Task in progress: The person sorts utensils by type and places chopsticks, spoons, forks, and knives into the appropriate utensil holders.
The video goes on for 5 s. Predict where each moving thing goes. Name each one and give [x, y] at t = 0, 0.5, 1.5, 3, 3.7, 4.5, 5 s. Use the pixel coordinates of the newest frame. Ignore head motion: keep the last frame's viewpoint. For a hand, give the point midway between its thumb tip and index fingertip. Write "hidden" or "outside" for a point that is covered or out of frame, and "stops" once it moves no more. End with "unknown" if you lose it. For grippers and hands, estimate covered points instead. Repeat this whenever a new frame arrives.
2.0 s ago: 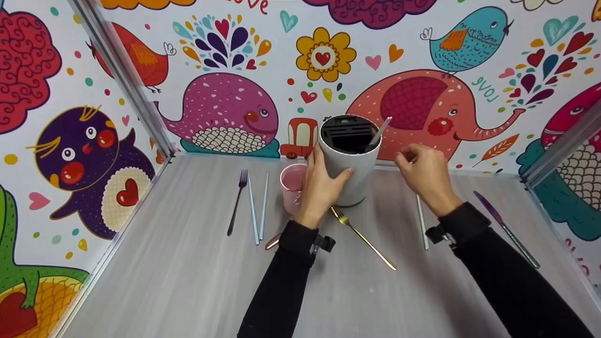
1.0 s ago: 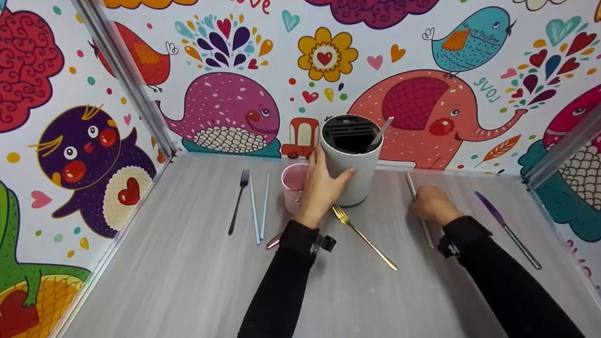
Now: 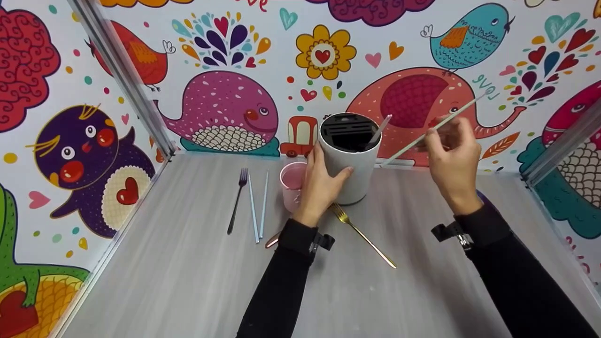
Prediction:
pale green chopstick: [434, 130] [429, 112] [386, 128] [380, 129] stops
gold fork: [362, 236] [362, 236] [362, 236] [362, 236] [363, 234] [361, 212] [359, 177]
right hand: [431, 132] [425, 113] [390, 131] [367, 212] [357, 236] [357, 219] [357, 179]

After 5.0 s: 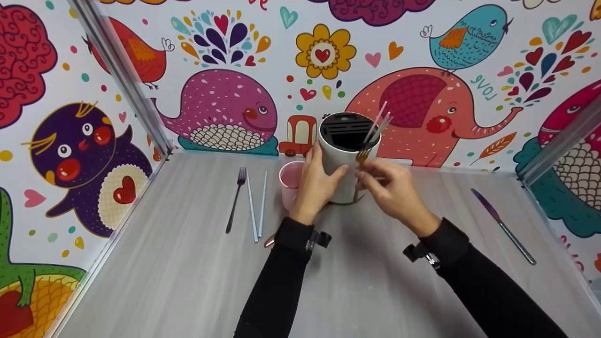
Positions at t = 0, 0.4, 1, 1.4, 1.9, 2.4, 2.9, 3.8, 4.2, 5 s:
gold fork: [360, 177] [365, 139] [350, 138] [346, 140] [343, 139] [337, 139] [330, 137] stops
iridescent purple knife: [502, 225] [502, 225] [502, 225] [502, 225] [502, 225] [502, 225] [502, 225] [501, 223] [500, 222] [452, 221]
right hand: [356, 178] [365, 140] [345, 141] [344, 144] [342, 145] [335, 147] [337, 152] [450, 209] [495, 226] [445, 221]

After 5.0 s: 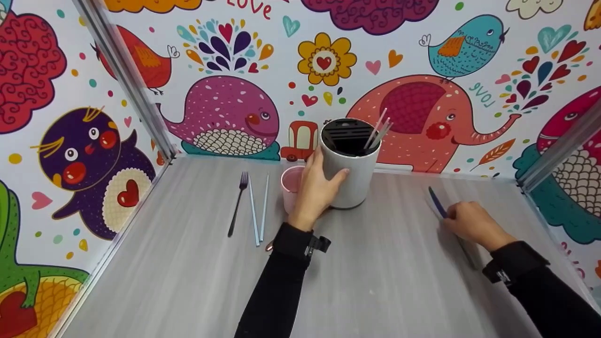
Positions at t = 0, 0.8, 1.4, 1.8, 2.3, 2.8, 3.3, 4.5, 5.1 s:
iridescent purple knife: [452, 226] [443, 196] [392, 182] [340, 171] [309, 180] [303, 186] [295, 191] stops
left hand: [332, 160] [295, 146] [275, 186] [284, 190] [294, 187] [294, 187] [293, 188] [295, 190] [291, 200]
right hand: [445, 226] [441, 200] [388, 189] [337, 178] [310, 184] [303, 196] [305, 197] [333, 207] [341, 200]

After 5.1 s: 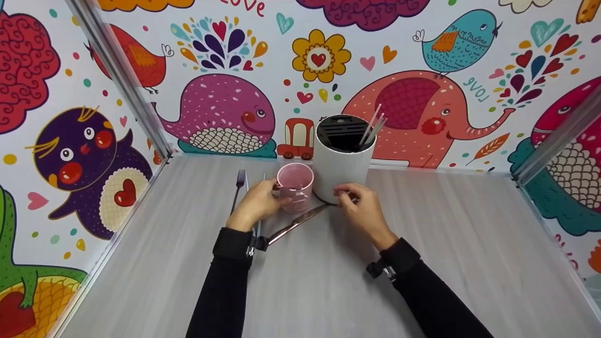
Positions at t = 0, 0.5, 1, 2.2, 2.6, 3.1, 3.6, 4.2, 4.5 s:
rose gold knife: [296, 223] [296, 223] [299, 220] [334, 202] [299, 168] [271, 154] [271, 162] [278, 173] [279, 175]
left hand: [288, 197] [287, 220] [291, 228] [336, 210] [307, 177] [276, 160] [270, 166] [277, 178] [279, 181]
right hand: [337, 196] [328, 196] [324, 191] [348, 191] [317, 197] [304, 194] stops

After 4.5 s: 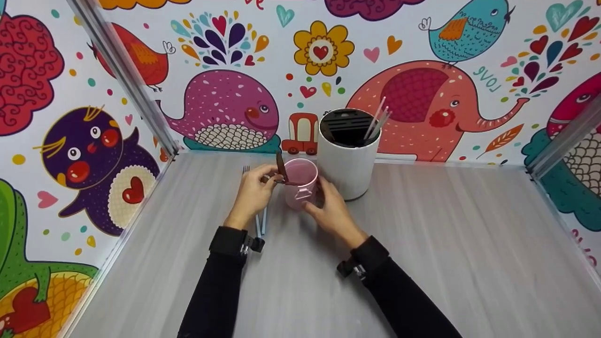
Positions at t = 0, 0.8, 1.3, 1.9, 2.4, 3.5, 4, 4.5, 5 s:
light blue chopstick: [265, 213] [265, 213] [265, 213] [267, 201] [271, 199] [255, 151] [253, 135] [342, 129] [373, 105]
left hand: [282, 177] [284, 180] [267, 187] [266, 205] [266, 209] [260, 168] [261, 152] [332, 139] [366, 120]
right hand: [311, 193] [313, 194] [315, 192] [370, 175] [363, 165] stops

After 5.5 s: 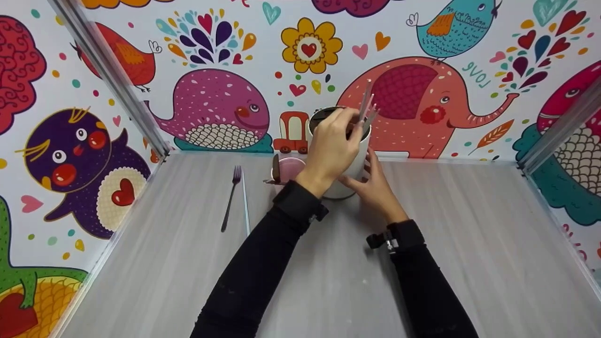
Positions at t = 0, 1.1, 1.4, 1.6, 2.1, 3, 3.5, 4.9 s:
light blue chopstick: [362, 111] [364, 124] stops
light blue chopstick: [246, 204] [246, 204] [246, 204] [246, 204] [246, 204] [245, 203] [249, 201] [262, 134]
left hand: [363, 124] [365, 137] [363, 138] [360, 135] [317, 149] [242, 206] [246, 207] [262, 142]

